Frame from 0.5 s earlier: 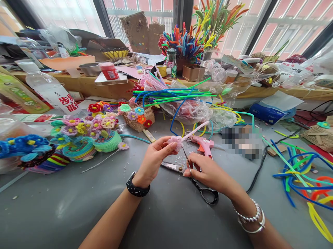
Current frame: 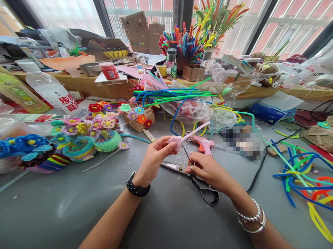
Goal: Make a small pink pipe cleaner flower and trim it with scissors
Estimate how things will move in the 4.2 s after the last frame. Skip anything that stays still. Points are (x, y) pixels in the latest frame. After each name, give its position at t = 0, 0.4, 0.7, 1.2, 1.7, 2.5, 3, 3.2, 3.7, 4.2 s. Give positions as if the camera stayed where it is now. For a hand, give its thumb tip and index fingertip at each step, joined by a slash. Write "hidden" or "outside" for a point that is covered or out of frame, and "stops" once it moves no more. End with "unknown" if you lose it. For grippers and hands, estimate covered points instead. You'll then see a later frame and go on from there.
left hand: (176, 145)/(177, 139) (176, 144)/(177, 139) (177, 145)/(178, 140) (175, 144)/(176, 138) (176, 144)/(177, 141) (181, 147)/(178, 147) (174, 143)/(172, 138) (176, 144)/(173, 140) (175, 143)/(174, 138) (174, 143)/(175, 138)

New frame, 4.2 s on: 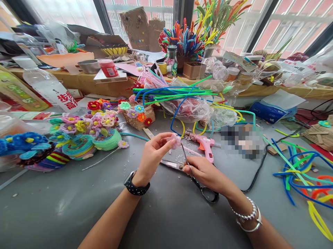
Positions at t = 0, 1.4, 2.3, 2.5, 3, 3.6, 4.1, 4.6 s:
left hand: (175, 141)/(175, 136) (177, 145)/(174, 141) (175, 146)/(169, 132) (176, 146)/(170, 135) (175, 146)/(170, 138) (171, 142)/(169, 135) (180, 148)/(177, 141) (177, 146)/(174, 133)
right hand: (181, 165)/(190, 175) (176, 167)/(186, 177) (182, 171)/(187, 176) (182, 174)/(187, 178) (180, 172)/(189, 178) (181, 165)/(191, 176) (185, 167)/(188, 177) (184, 169)/(198, 178)

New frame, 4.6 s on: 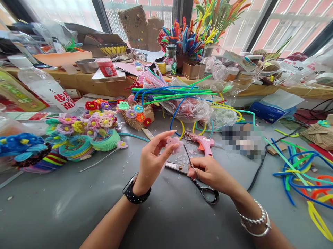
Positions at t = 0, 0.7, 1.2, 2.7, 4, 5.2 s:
pink pipe cleaner flower: (174, 143) (177, 146) (178, 149) (189, 148) (178, 143) (177, 142)
small silver scissors: (190, 162) (194, 164) (195, 169) (206, 145) (184, 159) (189, 160)
left hand: (176, 147)/(173, 133) (179, 150)/(174, 138) (178, 154)/(175, 147) (189, 154)/(190, 160) (178, 145)/(179, 149) (177, 145)/(179, 147)
right hand: (184, 170)/(198, 179) (191, 174)/(202, 180) (201, 184)/(204, 188) (194, 149)/(192, 154) (183, 166)/(178, 178) (186, 171)/(188, 176)

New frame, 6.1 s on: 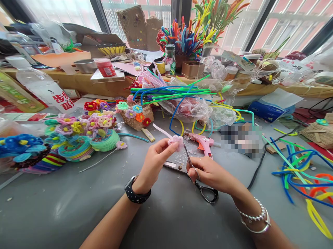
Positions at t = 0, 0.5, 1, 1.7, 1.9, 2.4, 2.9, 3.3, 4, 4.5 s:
left hand: (177, 145)/(179, 146) (179, 146)/(180, 148) (183, 150)/(182, 154) (180, 148)/(180, 148) (181, 149)/(180, 150) (180, 148)/(178, 148) (177, 145)/(178, 144) (177, 144)/(180, 145) (177, 144)/(180, 146) (174, 142)/(178, 143)
right hand: (184, 171)/(194, 178) (191, 167)/(192, 174) (191, 171)/(189, 177) (188, 171)/(190, 174) (189, 175)/(188, 175) (182, 167)/(191, 174) (190, 163)/(200, 174) (187, 176)/(196, 175) (189, 171)/(197, 175) (189, 162)/(197, 174)

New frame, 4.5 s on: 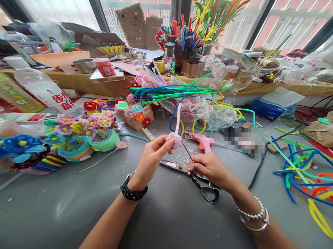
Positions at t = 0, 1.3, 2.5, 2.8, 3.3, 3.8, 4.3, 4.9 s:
pink pipe cleaner flower: (174, 140) (173, 141) (189, 146) (183, 151) (185, 149) (170, 139) (179, 145) (187, 149)
small silver scissors: (191, 159) (196, 153) (188, 160) stops
left hand: (174, 141)/(178, 143) (176, 144)/(175, 141) (184, 156)/(182, 151) (186, 154)/(186, 149) (186, 155)/(183, 150) (173, 142)/(173, 138) (182, 149)/(179, 149) (187, 155)/(188, 153)
right hand: (190, 162)/(198, 174) (191, 157)/(199, 163) (204, 140)/(200, 142) (198, 144)/(194, 144) (190, 154)/(188, 148) (190, 155)/(183, 154) (194, 149)/(195, 153) (193, 152)/(190, 153)

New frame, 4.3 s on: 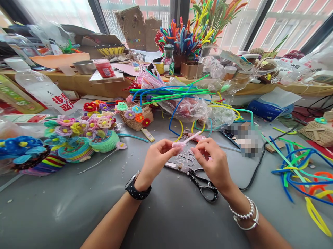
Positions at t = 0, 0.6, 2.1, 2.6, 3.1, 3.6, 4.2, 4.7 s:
pink pipe cleaner flower: (178, 145) (186, 150) (187, 150) (186, 150) (184, 148) (186, 150) (185, 148) (184, 151)
left hand: (181, 149)/(178, 149) (186, 155)/(187, 153) (188, 156)/(188, 154) (182, 155)/(187, 148) (181, 155)/(187, 147) (181, 156)/(186, 152) (184, 153)/(187, 147) (185, 154)/(185, 152)
right hand: (193, 150)/(194, 153) (192, 152)/(189, 153) (194, 155)/(190, 155) (195, 155)/(190, 150) (193, 155)/(188, 151) (192, 156)/(187, 153) (190, 153)/(187, 150) (191, 153)/(188, 153)

